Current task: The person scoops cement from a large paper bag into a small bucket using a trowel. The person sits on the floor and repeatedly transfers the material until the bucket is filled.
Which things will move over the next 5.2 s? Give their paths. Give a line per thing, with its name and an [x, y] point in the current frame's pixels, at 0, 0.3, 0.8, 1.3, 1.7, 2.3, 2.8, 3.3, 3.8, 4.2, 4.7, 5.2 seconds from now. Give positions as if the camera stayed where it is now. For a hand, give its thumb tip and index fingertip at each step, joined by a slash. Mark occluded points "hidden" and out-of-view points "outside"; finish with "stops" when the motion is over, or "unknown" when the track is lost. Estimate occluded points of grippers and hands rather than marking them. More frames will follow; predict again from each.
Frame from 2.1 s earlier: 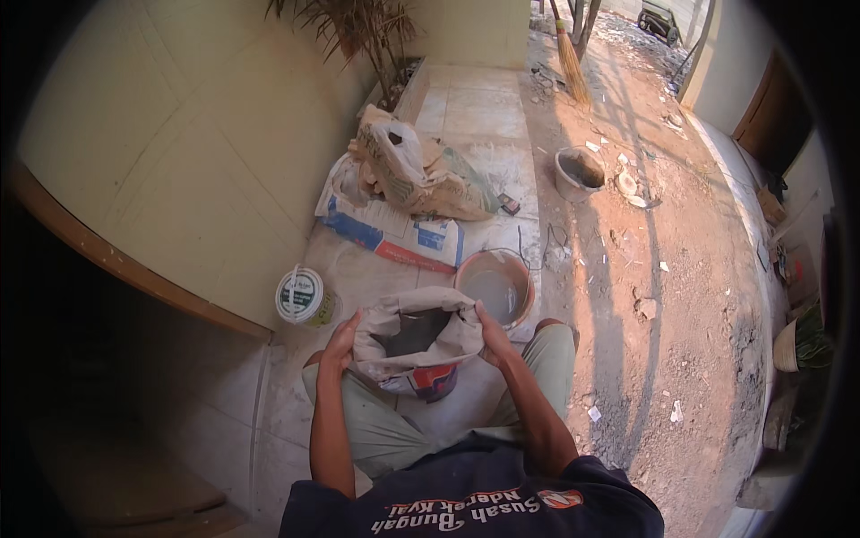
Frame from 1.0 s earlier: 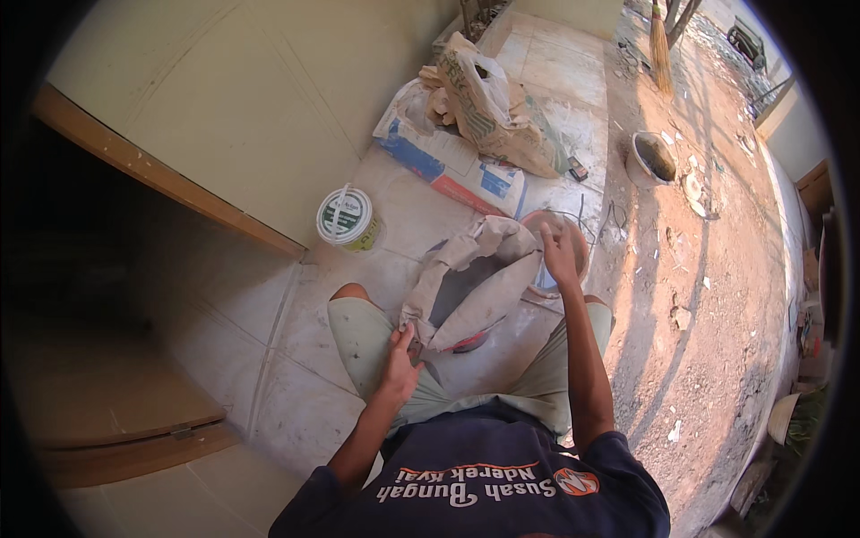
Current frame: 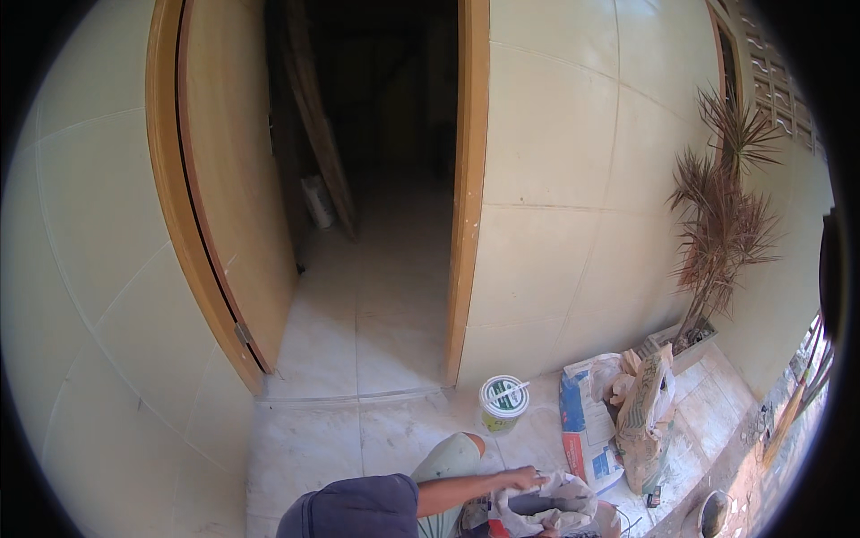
white and purple cement bag with rolled rim: [540, 508] [540, 519] [521, 509] [524, 510] [521, 510] [511, 506] [503, 499] [511, 503] stops
small orange bucket: [605, 522] [605, 522] [605, 522] [605, 522] [605, 522] [605, 522] [605, 522] [605, 522] [582, 534] outside hidden hidden
left hand: [548, 479]/[534, 479] [536, 468]/[518, 472] [505, 495]/[499, 502] [482, 492]/[485, 497] [546, 492]/[530, 475] [514, 448]/[504, 457] [499, 488]/[499, 497] [480, 481]/[468, 468] [490, 469]/[481, 447] [489, 454]/[484, 433] [525, 447]/[522, 425] [534, 445]/[531, 423]
right hand: [545, 504]/[555, 510] outside [560, 496]/[577, 498] [592, 490]/[587, 498] [571, 506]/[566, 519] [576, 511]/[560, 514] [538, 470]/[546, 481] [582, 498]/[600, 500] outside outside unknown

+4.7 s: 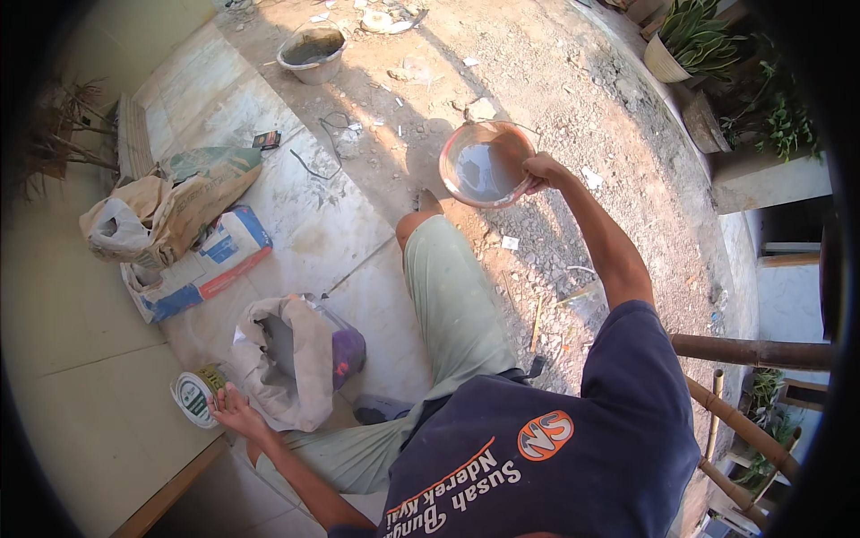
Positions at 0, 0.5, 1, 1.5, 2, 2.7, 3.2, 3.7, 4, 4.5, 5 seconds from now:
white and purple cement bag with rolled rim: [296, 359] [296, 359] [296, 359] [296, 359] [296, 359] [288, 352] [296, 345] [285, 353] [284, 349] [293, 356] [273, 346]
small orange bucket: [486, 164] [535, 210] [532, 207] [437, 141] [301, 195] [306, 213] stops
left hand: [228, 386]/[212, 394] [221, 379]/[203, 387] [221, 384]/[204, 393] [229, 399]/[211, 408] [239, 388]/[225, 395] [249, 353]/[257, 365] [262, 344]/[269, 347] [250, 379]/[259, 378] [266, 377]/[291, 371] [277, 389]/[280, 391] [228, 357]/[228, 368]
right hand: [524, 168]/[524, 175] [564, 204]/[561, 211] [565, 205]/[563, 213] [480, 151]/[478, 157] [341, 196]/[339, 198] [297, 327]/[322, 280] [285, 379]/[316, 332] [325, 359]/[316, 331] [294, 355]/[315, 312] [314, 313]/[328, 306] [294, 322]/[298, 297]

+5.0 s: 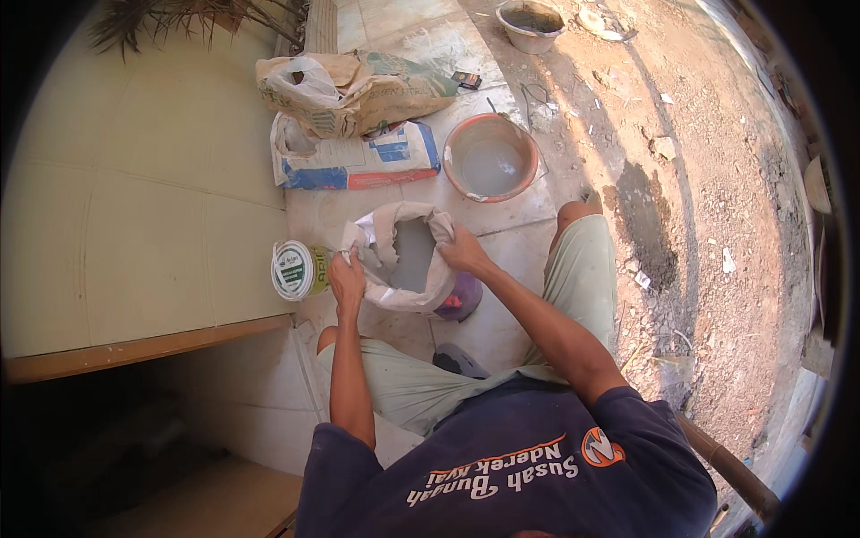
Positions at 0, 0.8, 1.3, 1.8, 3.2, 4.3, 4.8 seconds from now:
white and purple cement bag with rolled rim: [407, 258] [383, 228] [372, 236] [369, 240] [364, 247] [363, 247] [371, 244]
metal trowel: [593, 202] [599, 214] [587, 177] [564, 122] [415, 218] [399, 220] [422, 186]
left hand: [354, 248]/[347, 258] [378, 222]/[379, 218] [362, 219]/[355, 218] [342, 235]/[328, 248] [355, 229]/[346, 241] [323, 220]/[321, 228] [322, 218]/[321, 227]
right hand: [436, 247]/[448, 228] [606, 231]/[618, 223] [605, 260]/[612, 260] [586, 156]/[589, 155] [402, 236]/[411, 218] [405, 221]/[423, 211] [438, 187]/[471, 192]

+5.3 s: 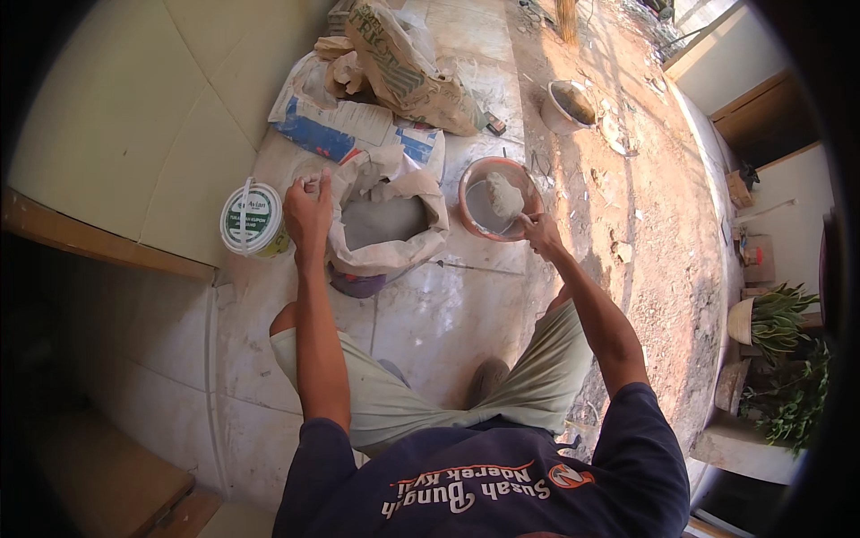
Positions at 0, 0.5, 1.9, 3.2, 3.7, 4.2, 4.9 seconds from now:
metal trowel: [505, 198] [501, 205] [503, 213] [522, 199] [415, 205] [383, 213] [386, 223]
left hand: [327, 170]/[313, 182] [332, 169]/[318, 180] [333, 171]/[318, 183] [331, 175]/[315, 184] [342, 201]/[318, 209] [348, 199]/[329, 206] [351, 198]/[331, 203]
right hand: [519, 214]/[521, 227] [511, 221]/[513, 234] [517, 223]/[532, 192] [538, 208]/[546, 208] [459, 215]/[468, 206] [400, 214]/[404, 215] [387, 237]/[393, 222]

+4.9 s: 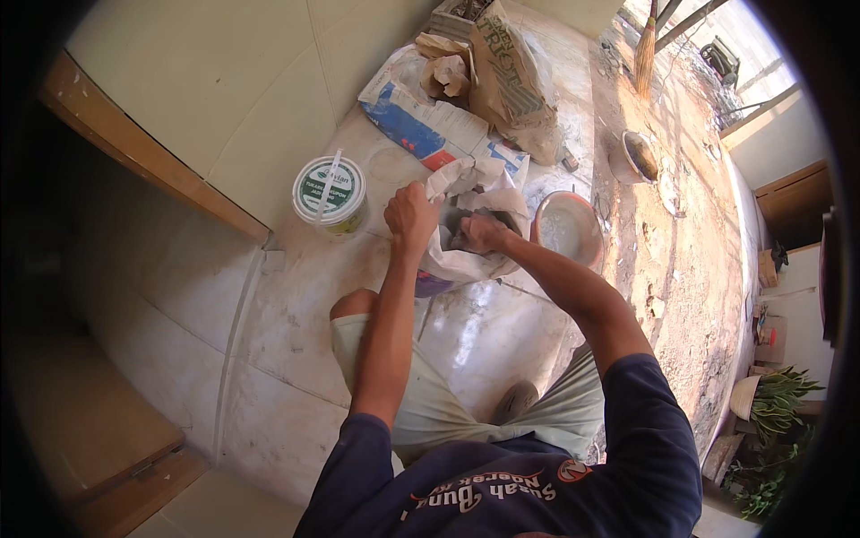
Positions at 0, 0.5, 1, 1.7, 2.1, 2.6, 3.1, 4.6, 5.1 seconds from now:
metal trowel: [458, 231] [465, 227] [488, 221] [574, 240] [567, 246] [571, 234] [563, 241] [573, 228] [467, 207]
left hand: [443, 199]/[420, 198] [433, 178]/[410, 180] [429, 163]/[408, 172] [425, 162]/[404, 171] [426, 163]/[405, 173] [429, 163]/[407, 172] [422, 163]/[400, 173] [430, 164]/[408, 171] [445, 190]/[417, 175]
right hand: [457, 245]/[465, 231] [492, 232]/[501, 229] [522, 235]/[531, 234] [586, 258]/[587, 272] [575, 264]/[573, 276] [578, 249]/[577, 263] [570, 260]/[569, 273] [583, 247]/[575, 260] [482, 233]/[484, 232]

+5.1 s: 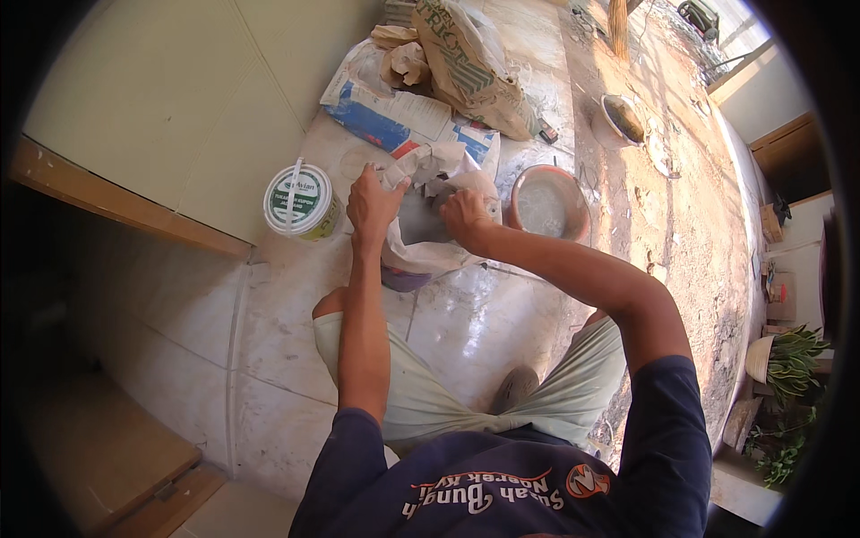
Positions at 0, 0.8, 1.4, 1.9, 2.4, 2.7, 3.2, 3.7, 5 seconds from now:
metal trowel: [437, 195] [429, 223] [440, 207] [532, 211] [559, 221] [556, 206] [557, 215] [567, 208] [548, 97]
left hand: [407, 182]/[379, 171] [410, 182]/[382, 171] [382, 150]/[363, 154] [378, 150]/[361, 154] [380, 150]/[363, 154] [385, 148]/[369, 152] [381, 150]/[364, 157] [383, 150]/[368, 158] [478, 129]/[481, 125]
right hand: [456, 219]/[457, 218] [430, 236]/[438, 223] [473, 215]/[483, 211] [561, 227]/[567, 240] [572, 239]/[573, 251] [567, 228]/[575, 224] [571, 229]/[577, 242] [586, 216]/[593, 217] [563, 133]/[569, 137]

